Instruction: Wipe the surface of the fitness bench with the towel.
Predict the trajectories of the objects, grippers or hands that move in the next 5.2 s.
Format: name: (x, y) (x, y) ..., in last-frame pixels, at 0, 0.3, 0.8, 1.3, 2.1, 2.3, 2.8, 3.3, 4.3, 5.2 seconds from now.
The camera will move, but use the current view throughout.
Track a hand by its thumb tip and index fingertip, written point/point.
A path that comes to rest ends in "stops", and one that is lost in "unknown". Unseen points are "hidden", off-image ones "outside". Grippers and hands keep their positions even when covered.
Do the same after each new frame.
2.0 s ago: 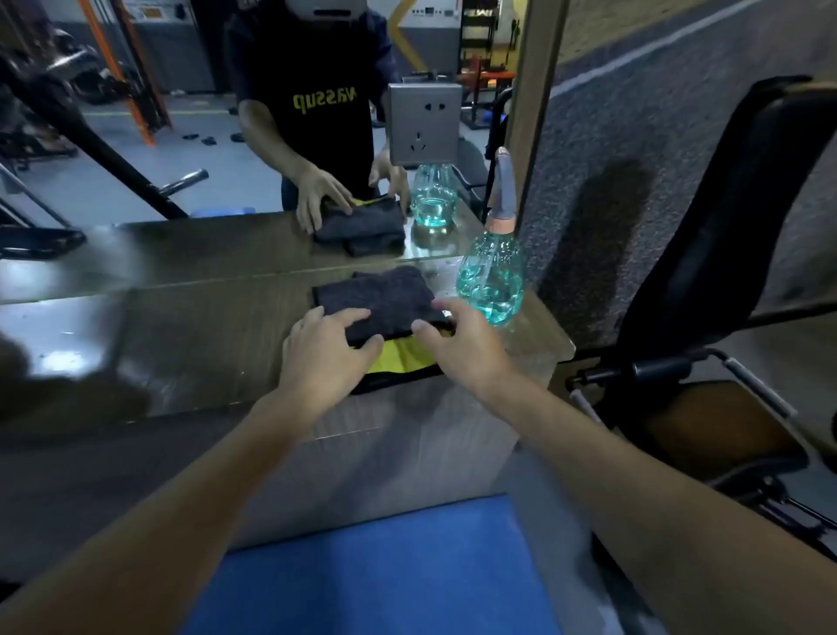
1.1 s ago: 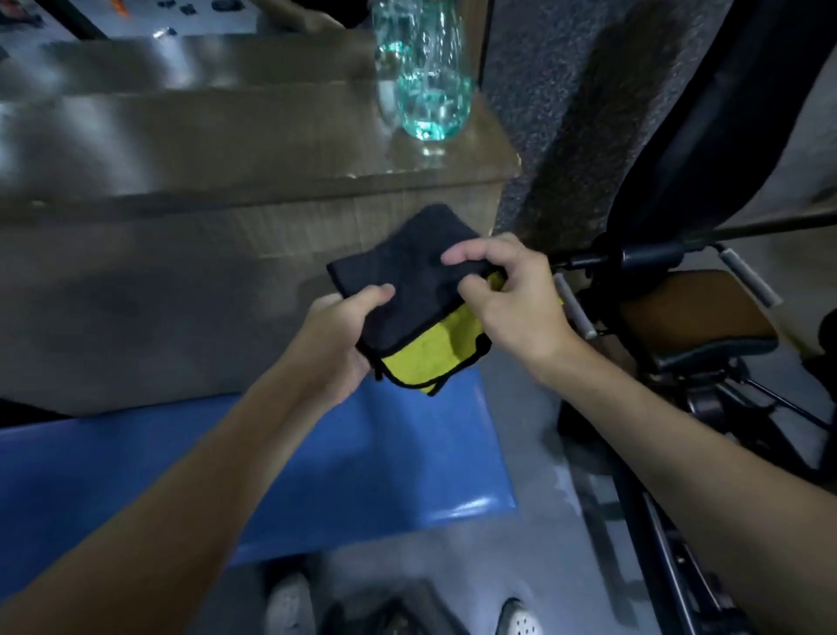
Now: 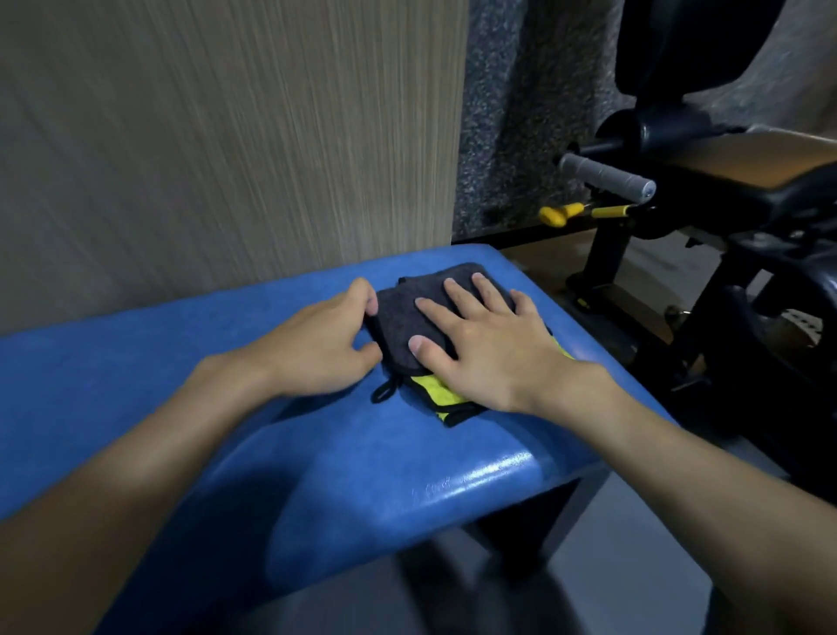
folded gray and yellow towel: (458, 340) (460, 340) (545, 385) (476, 288) (540, 371) (546, 387) (472, 285) (491, 313) (454, 273) (496, 342)
left hand: (381, 349)/(373, 322) (400, 365)/(364, 329) (438, 386)/(416, 330) (433, 388)/(416, 327) (439, 390)/(416, 330) (437, 388)/(416, 329) (434, 387)/(417, 328) (435, 389)/(410, 334) (430, 392)/(408, 322) (380, 414)/(370, 337)
right hand: (413, 338)/(420, 297) (404, 345)/(404, 297) (499, 380)/(486, 323) (447, 278)/(444, 252) (503, 364)/(485, 308) (507, 376)/(489, 314) (441, 271)/(445, 246) (461, 302)/(457, 270) (424, 260)/(430, 240) (439, 334)/(440, 294)

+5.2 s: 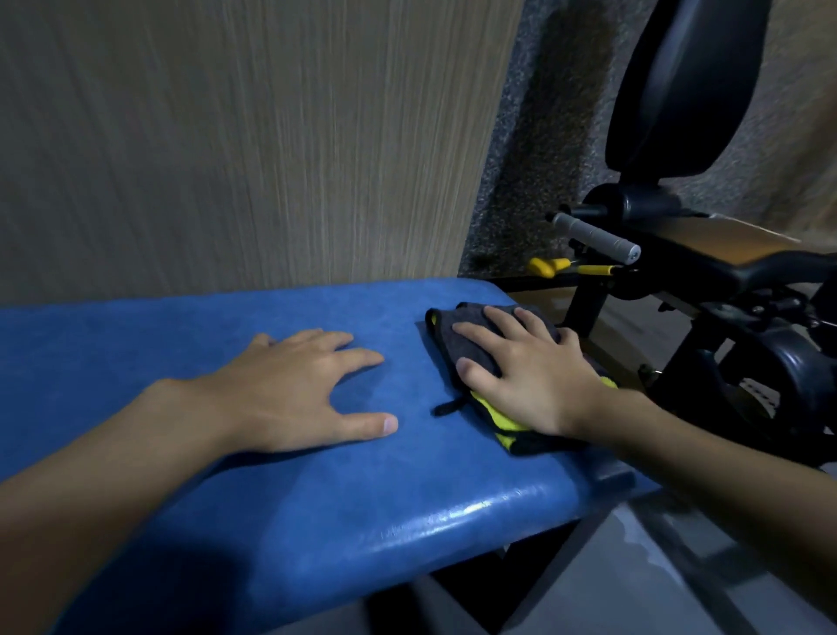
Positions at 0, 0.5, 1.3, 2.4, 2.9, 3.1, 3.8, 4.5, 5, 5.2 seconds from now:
folded gray and yellow towel: (510, 372) (459, 310) (486, 361) (519, 431) (428, 302) (436, 310) (480, 412) (427, 333) (472, 433) (431, 358)
left hand: (402, 430)/(384, 355) (393, 427)/(385, 352) (393, 427)/(377, 351) (391, 416)/(378, 351) (373, 409)/(368, 347) (374, 411)/(368, 349) (360, 414)/(357, 350) (339, 420)/(341, 357) (330, 431)/(329, 365) (330, 433)/(330, 360)
right hand: (459, 356)/(455, 320) (426, 300)/(427, 277) (434, 350)/(431, 316) (467, 440)/(455, 365) (388, 293)/(394, 276) (394, 306)/(399, 283) (418, 411)/(416, 350) (379, 334)/(384, 304) (411, 442)/(409, 365) (374, 359)/(380, 319)

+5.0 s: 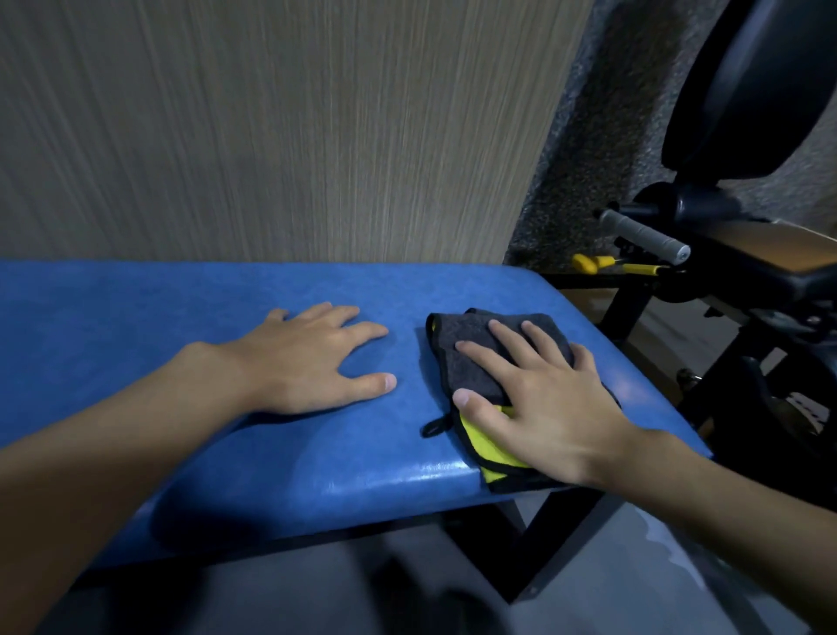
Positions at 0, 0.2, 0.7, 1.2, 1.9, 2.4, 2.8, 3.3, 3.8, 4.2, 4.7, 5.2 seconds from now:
folded gray and yellow towel: (514, 393) (478, 331) (453, 295) (494, 408) (434, 283) (476, 399) (461, 386) (416, 286) (444, 401) (418, 324) (406, 306) (439, 403)
left hand: (392, 379)/(386, 330) (392, 380)/(387, 326) (373, 379)/(368, 323) (374, 383)/(363, 326) (364, 385)/(361, 323) (355, 367)/(348, 331) (353, 374)/(349, 328) (344, 375)/(342, 321) (328, 367)/(330, 328) (323, 376)/(331, 320) (313, 371)/(312, 316) (430, 328)/(405, 304)
right hand: (462, 392)/(459, 333) (428, 326)/(432, 294) (409, 293)/(423, 271) (451, 426)/(445, 345) (387, 275)/(404, 260) (413, 420)/(412, 348) (406, 384)/(406, 329) (373, 278)/(391, 260) (389, 405)/(399, 335) (362, 317)/(376, 286) (353, 302)/(372, 275) (467, 324)/(459, 303)

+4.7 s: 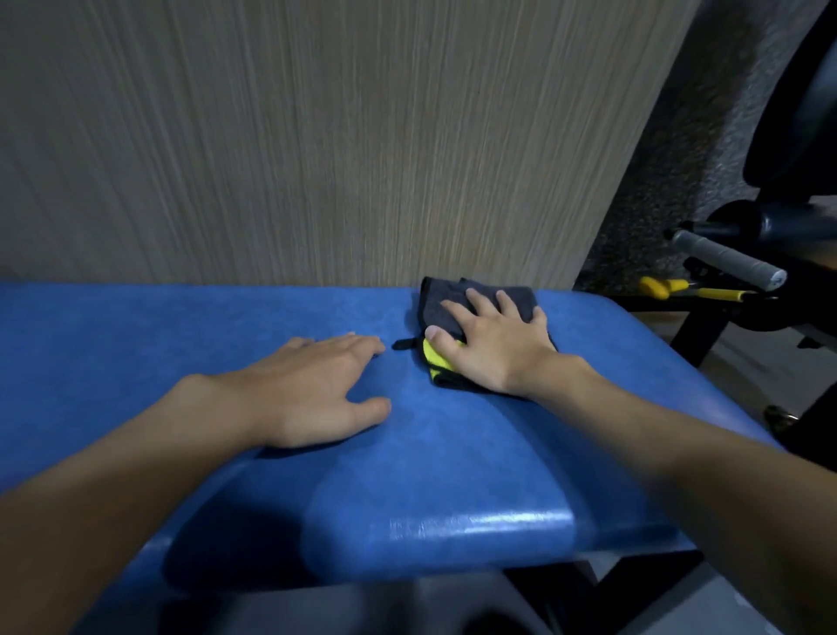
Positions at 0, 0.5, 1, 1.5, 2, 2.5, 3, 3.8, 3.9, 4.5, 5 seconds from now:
folded gray and yellow towel: (480, 334) (531, 444) (491, 382) (460, 321) (489, 453) (440, 343) (440, 341) (428, 354) (425, 329) (439, 396) (431, 391)
left hand: (395, 402)/(389, 343) (533, 367)/(495, 337) (576, 395)/(522, 322) (530, 335)/(484, 292) (601, 478)/(531, 379) (507, 338)/(469, 297) (506, 345)/(469, 304) (493, 344)/(465, 304) (485, 319)/(457, 287) (519, 399)/(477, 340) (513, 387)/(474, 324)
right hand: (428, 330)/(443, 301) (560, 359)/(544, 335) (570, 343)/(554, 345) (565, 348)/(547, 338) (563, 351)/(552, 349) (539, 358)/(527, 337) (540, 358)/(529, 335) (522, 354)/(508, 328) (520, 353)/(505, 329) stops

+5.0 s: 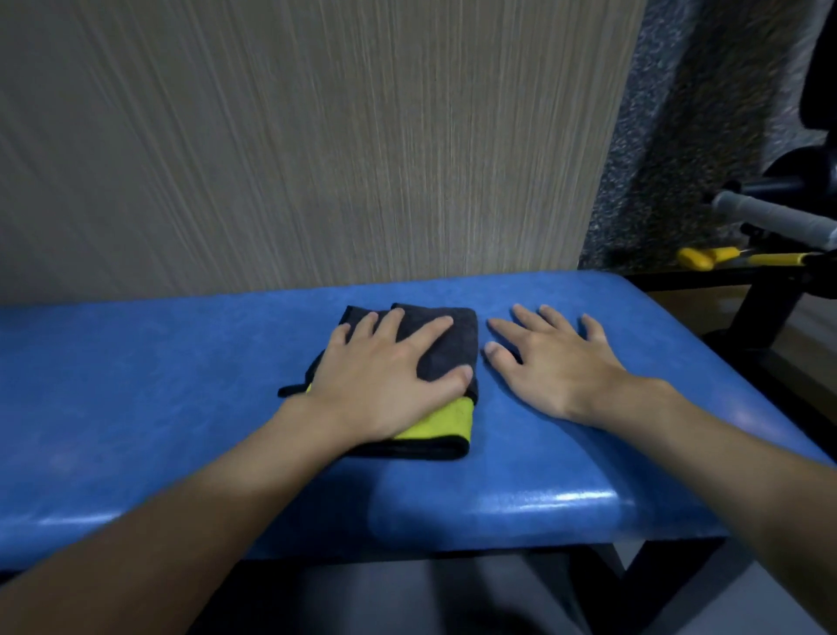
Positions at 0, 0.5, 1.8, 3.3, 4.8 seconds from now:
folded gray and yellow towel: (396, 380) (397, 314) (387, 313) (367, 325) (352, 343)
left hand: (468, 372)/(447, 312) (457, 312)/(432, 276) (442, 307)/(421, 275) (425, 325)/(405, 287) (410, 343)/(395, 303)
right hand: (489, 341)/(488, 318) (489, 342)/(489, 321) (472, 349)/(471, 334) (452, 352)/(452, 326) (439, 349)/(443, 323)

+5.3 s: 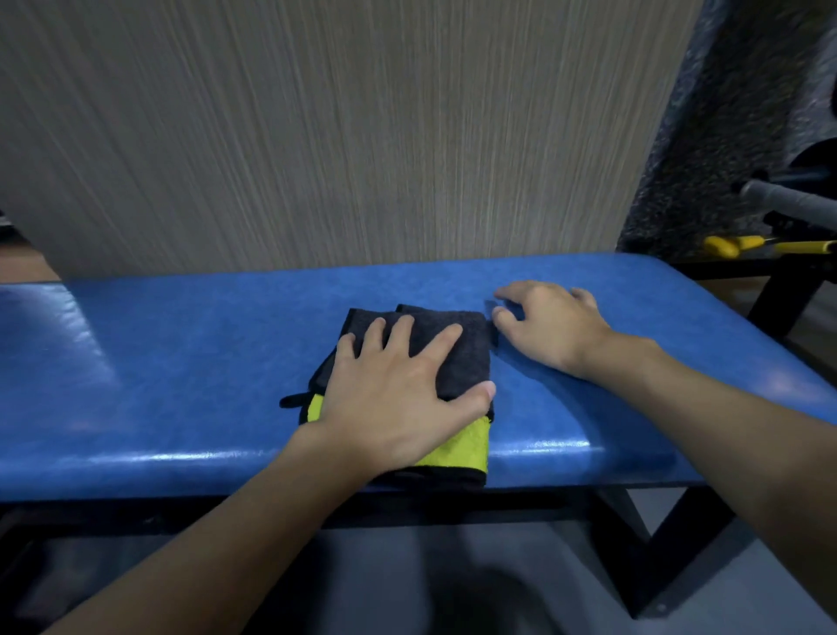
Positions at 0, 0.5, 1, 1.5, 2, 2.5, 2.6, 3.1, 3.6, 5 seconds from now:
folded gray and yellow towel: (405, 390) (408, 288) (399, 341) (390, 367) (394, 286) (376, 366) (368, 392) (377, 324) (380, 297) (372, 300)
left hand: (491, 386)/(457, 320) (464, 275)/(438, 251) (467, 338)/(441, 293) (464, 352)/(434, 304) (446, 274)/(424, 251) (443, 361)/(421, 308) (440, 388)/(419, 324) (433, 308)/(413, 274) (429, 288)/(410, 262) (423, 298)/(404, 266)
right hand: (498, 308)/(500, 311) (488, 317)/(483, 298) (488, 319)/(484, 299) (477, 313)/(472, 295) (466, 326)/(469, 301) (467, 326)/(470, 303) (467, 326)/(469, 304) (456, 330)/(459, 303) (456, 328)/(457, 303) (444, 324)/(445, 300)

